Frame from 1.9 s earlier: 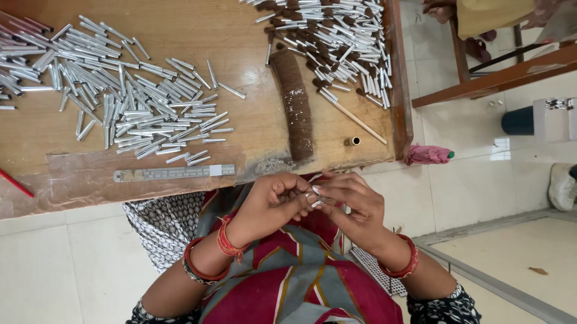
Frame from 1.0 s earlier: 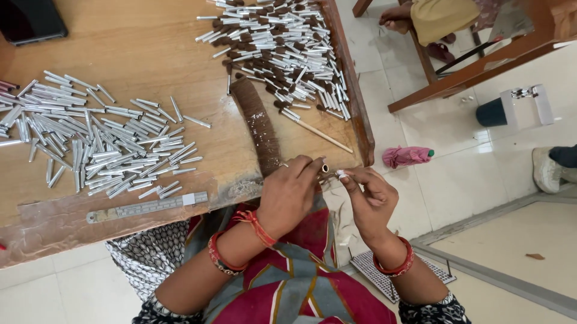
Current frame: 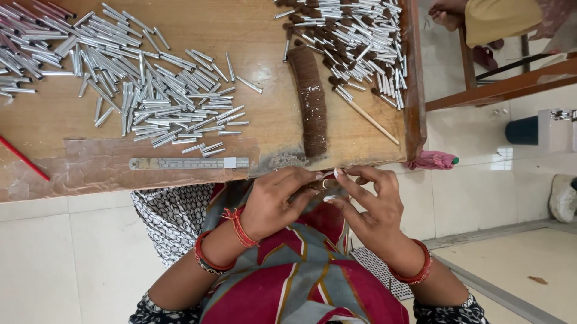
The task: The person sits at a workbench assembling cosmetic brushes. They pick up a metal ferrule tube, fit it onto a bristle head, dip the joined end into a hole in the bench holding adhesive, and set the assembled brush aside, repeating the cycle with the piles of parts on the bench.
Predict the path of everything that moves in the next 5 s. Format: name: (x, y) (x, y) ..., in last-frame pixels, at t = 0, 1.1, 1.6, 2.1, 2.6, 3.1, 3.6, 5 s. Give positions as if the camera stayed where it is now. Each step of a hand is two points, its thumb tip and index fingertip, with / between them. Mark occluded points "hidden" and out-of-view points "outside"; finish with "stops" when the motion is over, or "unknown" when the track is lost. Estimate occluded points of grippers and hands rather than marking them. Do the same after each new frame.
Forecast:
small brass cup mould: (326, 184) (294, 167) (301, 169) (298, 169) (298, 170) (297, 168) (295, 169) (294, 164)
tuft of brown bristles: (327, 183) (294, 165) (302, 168) (298, 168) (299, 169) (297, 167) (295, 166) (296, 199)
left hand: (314, 193)/(314, 176) (253, 184)/(246, 173) (297, 181)/(286, 163) (298, 180)/(287, 162) (300, 180)/(288, 162) (293, 176)/(288, 164) (291, 178)/(290, 166) (296, 200)/(294, 202)
right hand: (334, 199)/(339, 173) (300, 173)/(298, 158) (308, 175)/(302, 157) (305, 177)/(298, 157) (306, 178)/(299, 159) (303, 181)/(302, 157) (300, 171)/(296, 159) (307, 211)/(304, 188)

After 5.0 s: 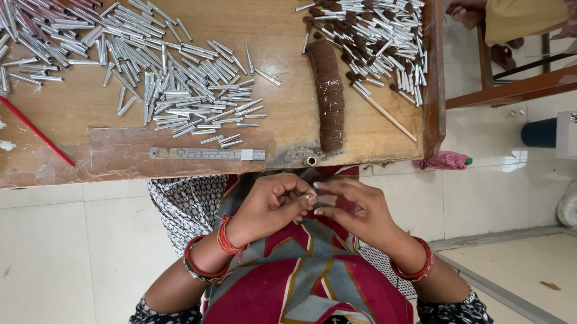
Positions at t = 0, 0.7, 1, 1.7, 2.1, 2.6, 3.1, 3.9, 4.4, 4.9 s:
silver ferrule tube: (232, 144) (232, 144) (257, 159) (319, 195) (320, 197) (315, 190) stops
tuft of brown bristles: (313, 197) (321, 198) (323, 197) (328, 199) (328, 201) (323, 194) (324, 193) (330, 197) (334, 196) (333, 192)
left hand: (312, 199)/(311, 200) (263, 171)/(260, 167) (231, 150)/(227, 146) (309, 188)/(310, 182) (312, 190)/(313, 186) (306, 187)/(305, 182) (307, 188)/(304, 180) (311, 192)/(306, 182) stops
right hand: (323, 210)/(322, 187) (333, 199)/(328, 191) (337, 198)/(329, 189) (336, 200)/(337, 195) (336, 202)/(337, 197) (329, 197)/(328, 186) (332, 201)/(328, 187) (336, 205)/(333, 189) (337, 205)/(340, 186) (337, 211)/(339, 185)

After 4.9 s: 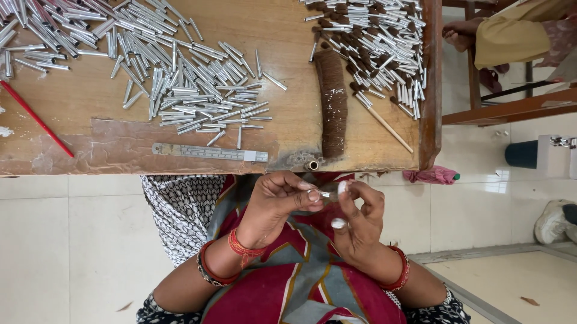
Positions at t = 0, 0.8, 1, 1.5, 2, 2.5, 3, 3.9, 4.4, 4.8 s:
wooden-handled brush: (384, 123) (384, 123) (388, 125) (345, 179) (341, 179) (383, 140) stops
silver ferrule tube: (318, 193) (306, 175) (297, 162) (300, 156) (305, 156) (326, 171) (327, 182) (322, 185) (295, 182) (289, 182)
tuft of brown bristles: (334, 196) hidden hidden hidden hidden hidden hidden hidden (282, 179) (278, 179)
left hand: (308, 195)/(305, 189) (308, 182)/(311, 173) (297, 165)/(298, 157) (297, 160)/(299, 151) (302, 163)/(299, 155) (320, 182)/(320, 172) (325, 194)/(323, 185) (313, 214)/(320, 208) (240, 179)/(237, 158) (243, 180)/(242, 159)
right hand: (336, 215)/(340, 190) (381, 137)/(390, 122) (384, 133)/(385, 119) (348, 185)/(343, 174) (349, 183)/(342, 171) (341, 175)/(342, 163) (336, 184)/(336, 180) (328, 192)/(327, 188) (302, 190)/(295, 177) (295, 190)/(288, 178)

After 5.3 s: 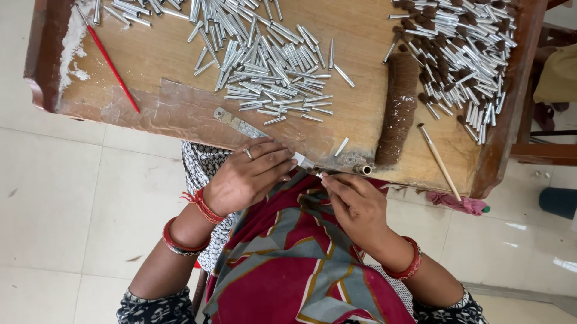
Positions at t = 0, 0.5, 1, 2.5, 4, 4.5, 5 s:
small brass cup mould: (364, 169) (364, 169) (364, 169) (364, 169) (364, 169) (364, 169) (371, 179)
steel ruler: (265, 140) (267, 139) (274, 139) (284, 138) stops
silver ferrule tube: (324, 177) (319, 174) (401, 165) (461, 131) stops
tuft of brown bristles: (313, 171) (309, 168) (391, 160) (446, 122) stops
tuft of brown bristles: hidden hidden hidden (392, 168) (380, 208) (373, 215) (376, 183)
left hand: (286, 176)/(293, 160) (287, 176)/(296, 161) (308, 177)/(312, 161) (387, 163)/(389, 154) (371, 210)/(374, 205) (366, 215)/(370, 216) (364, 184)/(370, 171)
right hand: (329, 189)/(324, 175) (326, 186)/(321, 175) (396, 175)/(397, 163) (394, 185)/(394, 175) (386, 217)/(390, 209) (382, 222)/(384, 212) (384, 190)/(386, 184)

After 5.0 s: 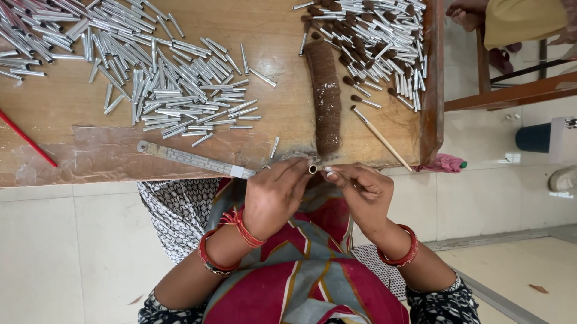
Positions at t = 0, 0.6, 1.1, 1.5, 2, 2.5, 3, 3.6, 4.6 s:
tuft of brown bristles: (321, 170) (317, 168) (319, 178) (319, 166) (318, 166) (316, 170) (314, 166) (319, 175) (313, 202)
left hand: (306, 176)/(306, 162) (307, 179)/(313, 167) (306, 188)/(302, 147) (293, 182)/(285, 144) (308, 182)/(301, 165) (313, 182)/(304, 164) (303, 177)/(302, 164) (310, 191)/(306, 179) (311, 202)/(309, 202)
right hand: (331, 175)/(331, 169) (323, 181)/(323, 162) (321, 190)/(325, 163) (316, 172)/(318, 158) (319, 174)/(315, 158) (321, 179)/(313, 158) (315, 179)/(314, 155) (330, 179)/(327, 173) (323, 212)/(320, 190)

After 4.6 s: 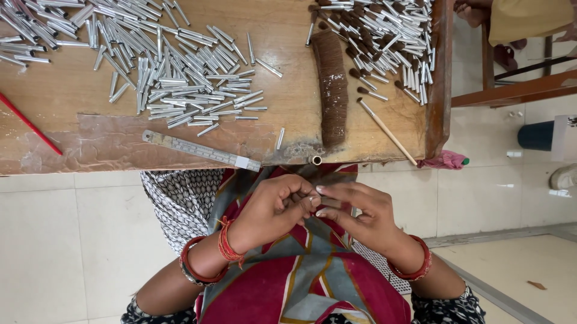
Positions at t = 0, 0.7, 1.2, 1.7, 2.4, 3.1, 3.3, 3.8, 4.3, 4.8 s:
silver ferrule tube: (280, 139) (279, 142) (314, 189) (321, 200) (315, 192) (315, 194) (317, 195) (319, 194) (314, 188) (322, 183)
tuft of brown bristles: (317, 200) (324, 196) (328, 195) (330, 205) (328, 198) (333, 200) (333, 201) (335, 198) (331, 187) hidden
left hand: (315, 200)/(314, 200) (285, 147)/(277, 138) (308, 191)/(308, 183) (312, 196)/(310, 190) (307, 189)/(303, 183) (308, 193)/(302, 184) (312, 197)/(308, 187) (311, 195)/(308, 188) (306, 187)/(301, 181) (312, 186)/(312, 172)
right hand: (327, 211)/(325, 188) (337, 199)/(333, 190) (339, 203)/(340, 196) (339, 207)/(339, 200) (332, 202)/(330, 187) (338, 213)/(340, 181) (337, 207)/(334, 190) (337, 204)/(334, 190) (323, 207)/(335, 179) (332, 186)/(336, 173)

